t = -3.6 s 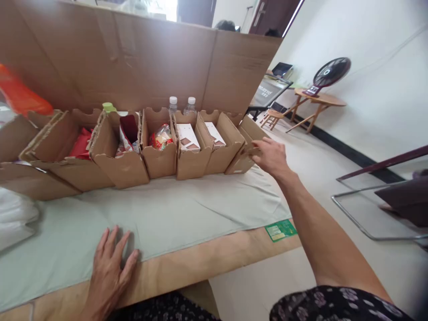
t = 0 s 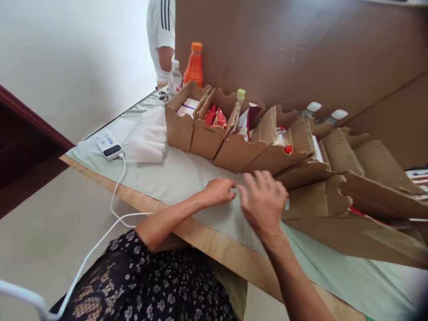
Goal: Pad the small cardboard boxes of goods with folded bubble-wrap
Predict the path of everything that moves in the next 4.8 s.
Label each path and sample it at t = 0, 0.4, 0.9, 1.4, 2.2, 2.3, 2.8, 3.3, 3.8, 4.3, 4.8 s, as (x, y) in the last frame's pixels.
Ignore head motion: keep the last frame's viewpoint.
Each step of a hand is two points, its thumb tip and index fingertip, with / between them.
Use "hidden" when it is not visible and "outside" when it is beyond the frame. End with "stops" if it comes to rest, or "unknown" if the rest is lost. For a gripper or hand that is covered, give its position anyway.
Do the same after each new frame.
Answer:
bubble wrap strip: (147, 153) (150, 152) (205, 197) (206, 207) (230, 196) (225, 196) (222, 197) (225, 197) (228, 200) (226, 201) (232, 232)
left hand: (235, 194)/(237, 191) (174, 204)/(180, 201) (179, 188)/(181, 184) (203, 209)/(191, 184) (193, 182)/(199, 164) (187, 179)/(191, 162) (218, 203)/(220, 188) (223, 207)/(227, 191) (215, 209)/(221, 195) (195, 205)/(204, 195) (218, 203)/(228, 207)
right hand: (233, 189)/(235, 179) (157, 158)/(160, 160) (224, 213)/(217, 212) (202, 234)/(190, 221) (267, 216)/(265, 216) (276, 223)/(280, 219) (221, 201)/(228, 189) (222, 203)/(228, 189) (234, 219)/(241, 202) (259, 235)/(252, 218) (241, 267)/(236, 265)

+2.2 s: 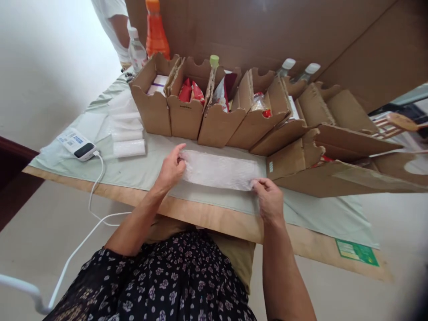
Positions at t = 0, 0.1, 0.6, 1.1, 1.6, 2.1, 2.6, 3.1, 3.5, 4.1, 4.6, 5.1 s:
bubble wrap strip: (219, 170) (214, 172) (212, 174) (215, 173) (218, 175) (217, 176) (225, 203) (229, 185) (225, 190) (225, 186) stops
left hand: (180, 165)/(183, 146) (174, 164)/(175, 146) (210, 181)/(209, 166) (215, 183)/(216, 167) (207, 187)/(211, 172) (188, 187)/(195, 176) (209, 180)/(219, 182) (205, 213)/(216, 197) (202, 197)/(208, 185) (206, 206)/(215, 204) (211, 195)/(214, 184) (212, 187)/(215, 181)
right hand: (255, 181)/(254, 182) (264, 186)/(267, 181) (212, 178)/(217, 165) (213, 180)/(217, 165) (226, 191)/(231, 175) (251, 200)/(243, 186) (237, 230)/(232, 230) (214, 213)/(212, 203) (231, 206)/(239, 191) (226, 208)/(219, 204) (227, 206)/(222, 199) (225, 202)/(223, 192)

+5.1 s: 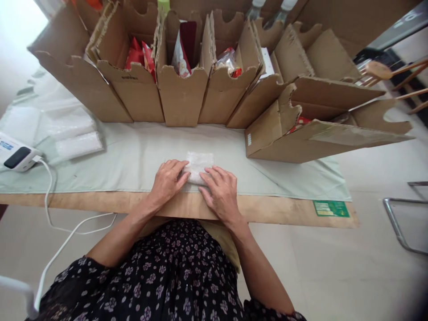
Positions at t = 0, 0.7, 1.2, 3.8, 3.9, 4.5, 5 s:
cardboard box of red snack packets: (320, 127) (320, 127) (320, 127) (316, 146) (286, 145) (302, 75) (346, 157)
bubble wrap strip: (198, 168) (193, 178) (233, 192) hidden hidden hidden hidden
left hand: (186, 172)/(189, 165) (193, 185)/(195, 171) (221, 201)/(230, 192) unknown
right hand: (201, 185)/(198, 176) (201, 190)/(201, 177) (252, 188)/(251, 187) (342, 177)/(340, 165) (328, 174)/(328, 158) outside/(403, 100) outside/(404, 164)

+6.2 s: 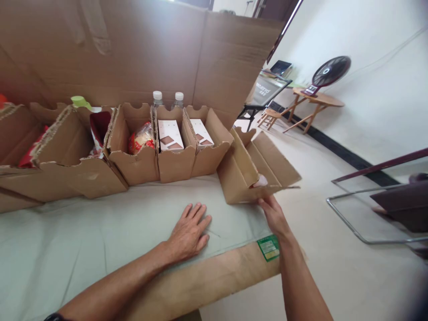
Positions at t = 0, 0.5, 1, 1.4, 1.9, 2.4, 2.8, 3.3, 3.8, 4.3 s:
cardboard box of red snack packets: (253, 169) (241, 147) (231, 144) stops
cardboard box with white carton: (208, 141) (208, 141) (208, 141) (208, 159) (264, 251) (154, 190) (155, 183) stops
bubble wrap strip: outside outside outside outside outside outside outside outside outside (62, 277)
left hand: (205, 237)/(210, 217) (207, 238)/(212, 219) (208, 237)/(211, 218) (185, 238)/(188, 213) (201, 259)/(198, 209) (120, 233)/(105, 204) (107, 255)/(111, 227) unknown
right hand: (257, 198)/(255, 190) (240, 157)/(237, 158) (226, 159)/(227, 144) (218, 182)/(214, 179) (289, 308)/(297, 269) (183, 207)/(188, 198) (181, 243)/(185, 229) outside outside outside

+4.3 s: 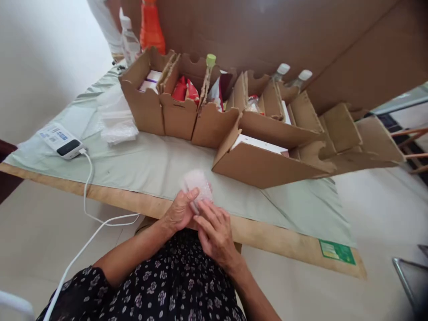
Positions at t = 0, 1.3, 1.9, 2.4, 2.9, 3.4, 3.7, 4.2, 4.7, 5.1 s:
bubble wrap strip: (197, 189) (229, 201) (226, 197) (228, 201) (218, 197) (223, 196) (219, 197) (200, 198) (195, 178) (193, 178)
right hand: (207, 221)/(196, 214) (281, 213)/(282, 208) (240, 202)/(252, 186) (272, 216)/(281, 205) (249, 210)/(253, 198) (260, 215)/(260, 205) (263, 204)/(264, 202) (211, 237)/(222, 214) (218, 207)/(220, 188) (211, 212)/(201, 200)

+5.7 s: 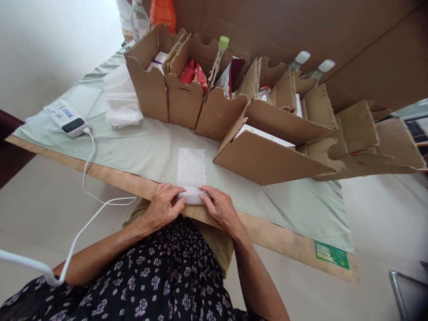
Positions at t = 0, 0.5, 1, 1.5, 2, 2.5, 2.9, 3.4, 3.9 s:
cardboard box with white carton: (274, 145) (274, 145) (274, 145) (274, 145) (274, 145) (274, 145) (278, 151) (275, 152) (266, 152)
bubble wrap strip: (191, 177) (191, 175) (192, 173) (194, 173) (219, 198) (366, 179) (317, 159) (306, 159) hidden
left hand: (182, 196)/(186, 194) (182, 194)/(186, 186) (184, 187)/(187, 179) (180, 177)/(178, 168) (208, 201)/(214, 196) (258, 174)/(277, 145) (251, 148)/(271, 128) (252, 147)/(270, 127) (236, 161)/(232, 129)
right hand: (202, 194)/(196, 188) (198, 199)/(193, 194) (198, 193)/(193, 184) (200, 182)/(198, 175) (224, 212)/(231, 180) (373, 176)/(372, 166) (325, 154)/(329, 159) (308, 155)/(303, 159) (352, 178)/(351, 170)

